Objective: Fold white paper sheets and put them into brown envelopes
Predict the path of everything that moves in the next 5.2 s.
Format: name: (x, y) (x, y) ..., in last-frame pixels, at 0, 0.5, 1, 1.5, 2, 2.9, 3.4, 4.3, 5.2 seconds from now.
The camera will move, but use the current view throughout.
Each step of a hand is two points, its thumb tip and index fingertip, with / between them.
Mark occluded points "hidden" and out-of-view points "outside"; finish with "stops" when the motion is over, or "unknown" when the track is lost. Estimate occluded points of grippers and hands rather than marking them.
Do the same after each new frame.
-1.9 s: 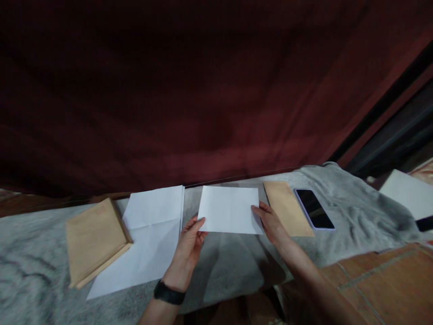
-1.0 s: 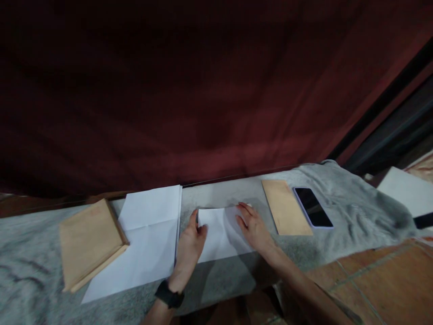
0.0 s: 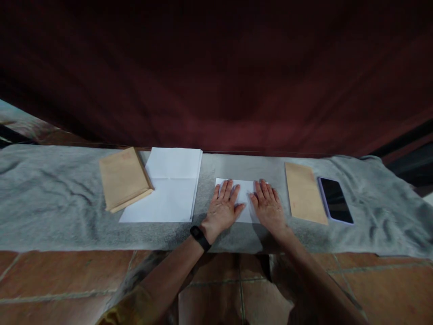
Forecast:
folded white paper sheet: (242, 200) (242, 199) (242, 200) (243, 199) (241, 199) (237, 185) (253, 182) (240, 200) (239, 200)
left hand: (244, 205)/(239, 187) (243, 204)/(236, 185) (240, 204)/(233, 186) (233, 200)/(228, 184) (223, 191)/(216, 180) (225, 182)/(222, 177) (240, 194)/(237, 184) (216, 196)/(221, 178) (245, 222)/(247, 203)
right hand: (253, 197)/(257, 184) (255, 195)/(263, 182) (248, 198)/(252, 183) (251, 200)/(256, 186) (251, 198)/(255, 186) (238, 207)/(238, 184) (272, 182)/(264, 177) (270, 215)/(263, 198) (244, 197)/(241, 186)

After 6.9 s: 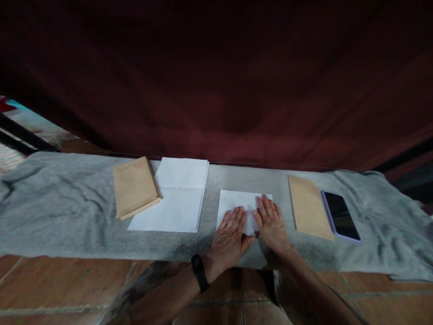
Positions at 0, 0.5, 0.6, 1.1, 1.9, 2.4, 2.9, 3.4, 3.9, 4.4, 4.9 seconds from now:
left hand: (253, 240)/(248, 215) (232, 215)/(225, 199) (231, 212)/(225, 196) (242, 213)/(245, 198) (241, 210)/(233, 193) (241, 210)/(233, 193) (241, 210)/(234, 194) (244, 212)/(237, 194) (257, 230)/(254, 208) (256, 243)/(255, 217) (253, 234)/(251, 211)
right hand: (256, 216)/(256, 200) (261, 213)/(267, 199) (261, 212)/(268, 198) (248, 212)/(248, 199) (267, 207)/(271, 196) (273, 209)/(272, 208) (272, 209)/(273, 208) (270, 213)/(271, 217) (271, 213)/(268, 213) (271, 214)/(268, 214) (273, 207)/(272, 205)

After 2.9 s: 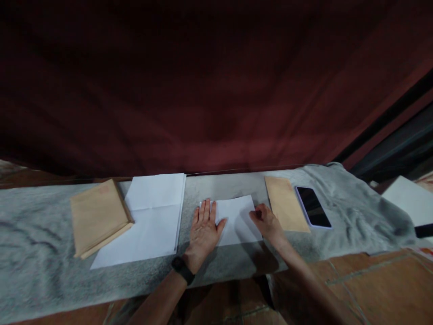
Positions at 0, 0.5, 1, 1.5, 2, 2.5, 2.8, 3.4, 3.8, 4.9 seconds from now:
left hand: (223, 220)/(214, 204) (226, 221)/(218, 204) (240, 238)/(235, 216) (240, 251)/(237, 225) (236, 243)/(232, 219) (230, 232)/(231, 214) (235, 239)/(237, 221) (222, 225)/(221, 208) (217, 222)/(211, 203) (227, 226)/(226, 209)
right hand: (254, 213)/(254, 212) (252, 217)/(253, 222) (253, 217)/(251, 218) (253, 218)/(251, 218) (254, 211)/(253, 209) (235, 216)/(233, 206) (240, 211)/(239, 200) (229, 222)/(229, 207) (234, 222)/(239, 207) (243, 219)/(248, 204)

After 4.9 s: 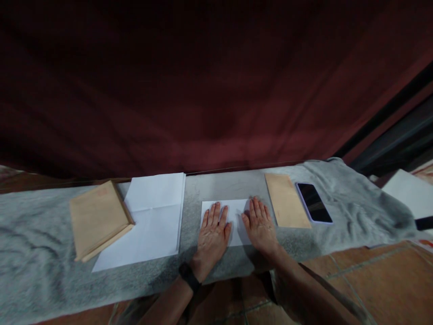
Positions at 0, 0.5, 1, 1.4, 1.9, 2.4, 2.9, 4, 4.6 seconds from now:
left hand: (228, 225)/(227, 208) (221, 225)/(224, 208) (220, 221)/(216, 205) (224, 222)/(216, 206) (223, 222)/(217, 206) (222, 221)/(217, 205) (229, 222)/(231, 207) (238, 237)/(237, 217) (222, 230)/(215, 212)
right hand: (243, 217)/(249, 202) (230, 224)/(229, 209) (236, 224)/(238, 207) (242, 224)/(250, 205) (233, 229)/(230, 211) (233, 228)/(232, 212) (234, 236)/(227, 223) (239, 223)/(238, 208) (241, 223)/(248, 204)

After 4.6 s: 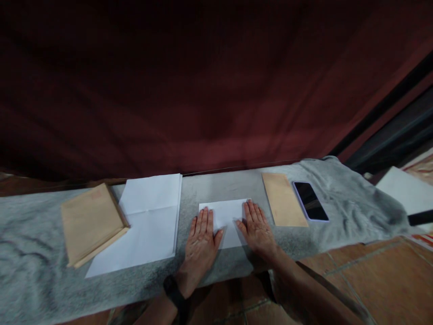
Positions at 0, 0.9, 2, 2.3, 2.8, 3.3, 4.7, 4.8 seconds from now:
folded white paper sheet: (227, 223) (228, 223) (228, 224) (226, 221) (224, 216) (224, 213) stops
left hand: (220, 231)/(212, 213) (229, 237)/(221, 215) (223, 265)/(229, 233) (224, 250)/(230, 235) (213, 222)/(213, 220) (210, 218)/(208, 227) (207, 211)/(203, 212) (207, 211)/(203, 211)
right hand: (239, 223)/(245, 204) (252, 213)/(251, 215) (259, 242)/(241, 231) (252, 234)/(241, 229) (245, 218)/(242, 222) (243, 214)/(243, 218) (226, 219)/(226, 203) (226, 219)/(227, 203)

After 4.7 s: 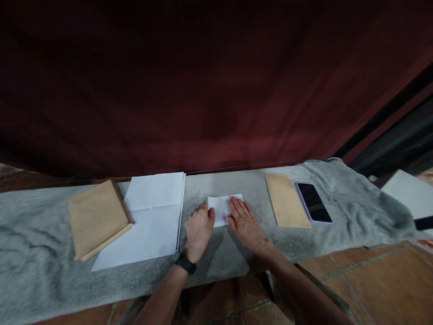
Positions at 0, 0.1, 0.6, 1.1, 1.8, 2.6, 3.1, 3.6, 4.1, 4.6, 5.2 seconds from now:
folded white paper sheet: (226, 210) (226, 210) (225, 210) (225, 210) (226, 210) (226, 210) (226, 210) (227, 211) (240, 197) (228, 212) (229, 215)
left hand: (210, 210)/(206, 211) (210, 209)/(206, 210) (213, 210)/(210, 204) (227, 220)/(222, 204) (224, 220)/(217, 204) (223, 219)/(216, 203) (213, 211)/(213, 200) (213, 209)/(208, 200) (225, 212)/(221, 200) (213, 214)/(209, 196) (226, 222)/(229, 209)
right hand: (229, 218)/(229, 202) (229, 218)/(229, 202) (229, 219)/(230, 202) (235, 216)/(234, 202) (245, 211)/(242, 197) (241, 213)/(242, 198) (231, 229)/(229, 210) (227, 232)/(228, 210) (252, 200)/(241, 200) (249, 214)/(247, 205) (248, 222)/(243, 214)

